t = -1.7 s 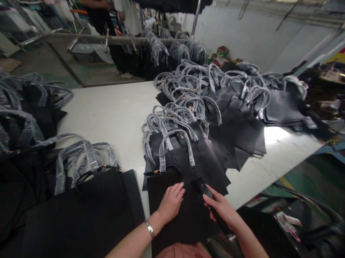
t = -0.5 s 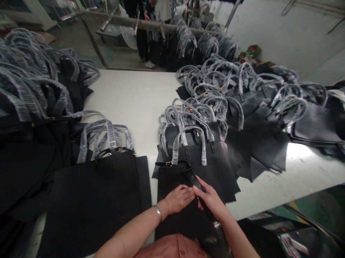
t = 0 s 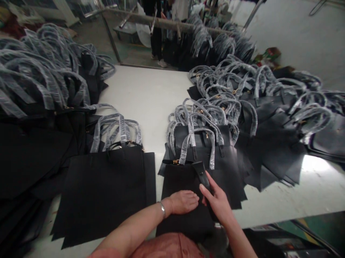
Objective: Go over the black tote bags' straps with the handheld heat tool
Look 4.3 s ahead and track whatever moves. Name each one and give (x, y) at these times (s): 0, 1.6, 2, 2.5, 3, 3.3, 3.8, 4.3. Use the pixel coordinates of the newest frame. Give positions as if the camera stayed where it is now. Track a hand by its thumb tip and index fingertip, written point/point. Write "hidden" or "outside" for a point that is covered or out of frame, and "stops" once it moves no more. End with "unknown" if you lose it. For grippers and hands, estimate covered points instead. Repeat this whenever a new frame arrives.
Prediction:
black handheld heat tool with hose: (205, 184) hidden (215, 200) (207, 178) (222, 188) (219, 191) (218, 192) (212, 185)
black tote bag panel with wrapped handle: (186, 199) (183, 175) (103, 191) (112, 176) stops
left hand: (194, 206)/(196, 206) (149, 166)/(145, 170) (154, 178)/(151, 177) (193, 186)/(197, 175) (194, 173)/(199, 170) (199, 163)/(197, 165) (201, 161)/(198, 163) (196, 167)/(198, 169)

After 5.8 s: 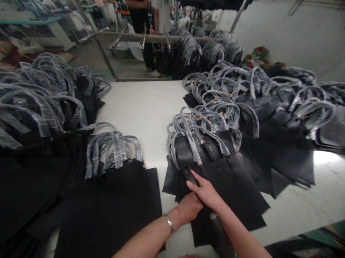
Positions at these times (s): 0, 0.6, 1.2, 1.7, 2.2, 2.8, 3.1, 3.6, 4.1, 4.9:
black handheld heat tool with hose: (195, 185) (202, 178) (198, 184) (199, 198) (219, 194) (244, 190) (246, 191) (217, 200) (212, 194) outside
black tote bag panel with wrapped handle: (221, 192) (221, 192) (221, 192) (221, 192) (219, 196) (215, 206) stops
left hand: (202, 207)/(208, 205) (203, 208)/(209, 205) (204, 211)/(208, 208) (201, 213)/(205, 214) (201, 212)/(203, 212) (215, 204)/(221, 195) (210, 192)/(217, 189) (193, 168)/(198, 166) (194, 167)/(199, 166) (206, 151)/(211, 145)
right hand: (190, 185)/(191, 173) (194, 179)/(197, 167) (193, 186)/(194, 173) (192, 196)/(192, 184) unknown

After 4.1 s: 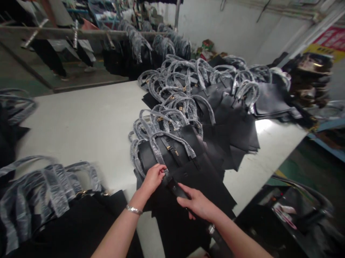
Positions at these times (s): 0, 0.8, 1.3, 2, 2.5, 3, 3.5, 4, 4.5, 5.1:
black handheld heat tool with hose: (182, 196) (256, 250) (258, 247) (254, 220) (235, 206) (219, 208) (203, 207) (203, 204) (207, 218) (207, 213)
left hand: (163, 173)/(168, 170) (172, 152)/(176, 144) (219, 213)/(226, 201) (219, 222)/(226, 207) (174, 161)/(176, 154) (167, 163)/(169, 161) (177, 193)/(176, 196) (177, 197)/(182, 201) (186, 205)/(184, 197) (185, 206)/(186, 201)
right hand: (177, 196)/(174, 182) (250, 244)/(245, 228) (254, 232)/(247, 222) (250, 205)/(243, 200) (234, 207)/(230, 194) (218, 211)/(215, 193) (204, 216)/(197, 192) (201, 212)/(195, 192) (206, 223)/(199, 201) (202, 210)/(197, 193)

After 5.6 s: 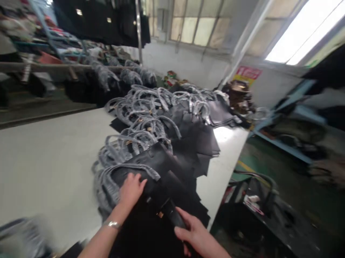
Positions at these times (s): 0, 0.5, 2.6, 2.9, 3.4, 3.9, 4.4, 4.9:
black handheld heat tool with hose: (178, 221) (181, 217) (185, 237) (174, 236) (173, 234) (169, 226) (168, 240) (167, 237)
right hand: (174, 229)/(173, 208) (179, 232)/(175, 206) (176, 256)/(174, 225) (171, 246)/(170, 220) (169, 241)/(169, 218) (165, 230)/(164, 211) (162, 241)/(160, 222) (164, 244)/(162, 222)

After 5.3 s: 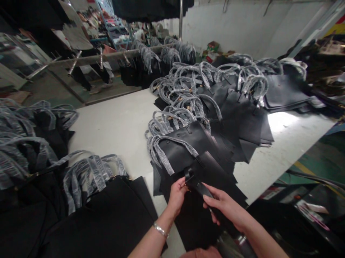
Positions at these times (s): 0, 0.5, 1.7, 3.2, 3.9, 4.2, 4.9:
black handheld heat tool with hose: (206, 193) (207, 191) (247, 213) (209, 198) hidden hidden (186, 192)
black tote bag panel with wrapped handle: (203, 202) (203, 202) hidden (178, 206) stops
left hand: (192, 186)/(193, 177) (166, 182)/(161, 177) unknown
right hand: (201, 192)/(198, 181) (204, 195)/(204, 182) (243, 212)/(244, 196) (205, 196)/(203, 185) unknown

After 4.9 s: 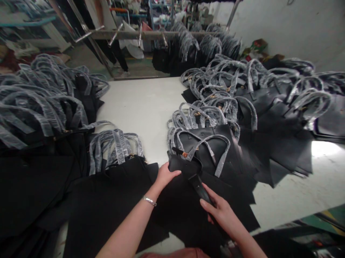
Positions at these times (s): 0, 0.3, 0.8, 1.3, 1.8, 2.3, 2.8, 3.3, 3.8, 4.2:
black handheld heat tool with hose: (203, 194) (195, 189) (207, 184) (227, 198) (222, 190) (229, 180) (245, 178) (240, 170) (233, 183) (236, 171)
black tote bag panel with wrapped handle: (190, 204) (190, 205) (178, 205) (115, 205) stops
left hand: (180, 171)/(175, 165) (182, 171)/(182, 175) (168, 169)/(172, 173) (104, 184)/(97, 179) (185, 184)/(182, 173) (185, 184)/(184, 174) (184, 183)/(184, 173) (184, 184)/(181, 173) (176, 184)/(175, 177) (177, 184)/(178, 179)
right hand: (202, 198)/(202, 184) (193, 193)/(193, 180) (203, 191)/(207, 176) (223, 202)/(224, 188) (219, 187)/(219, 178) (225, 171)/(225, 165) (236, 166)/(235, 165) (235, 164)/(237, 157) (226, 177)/(226, 172) (230, 161)/(231, 159)

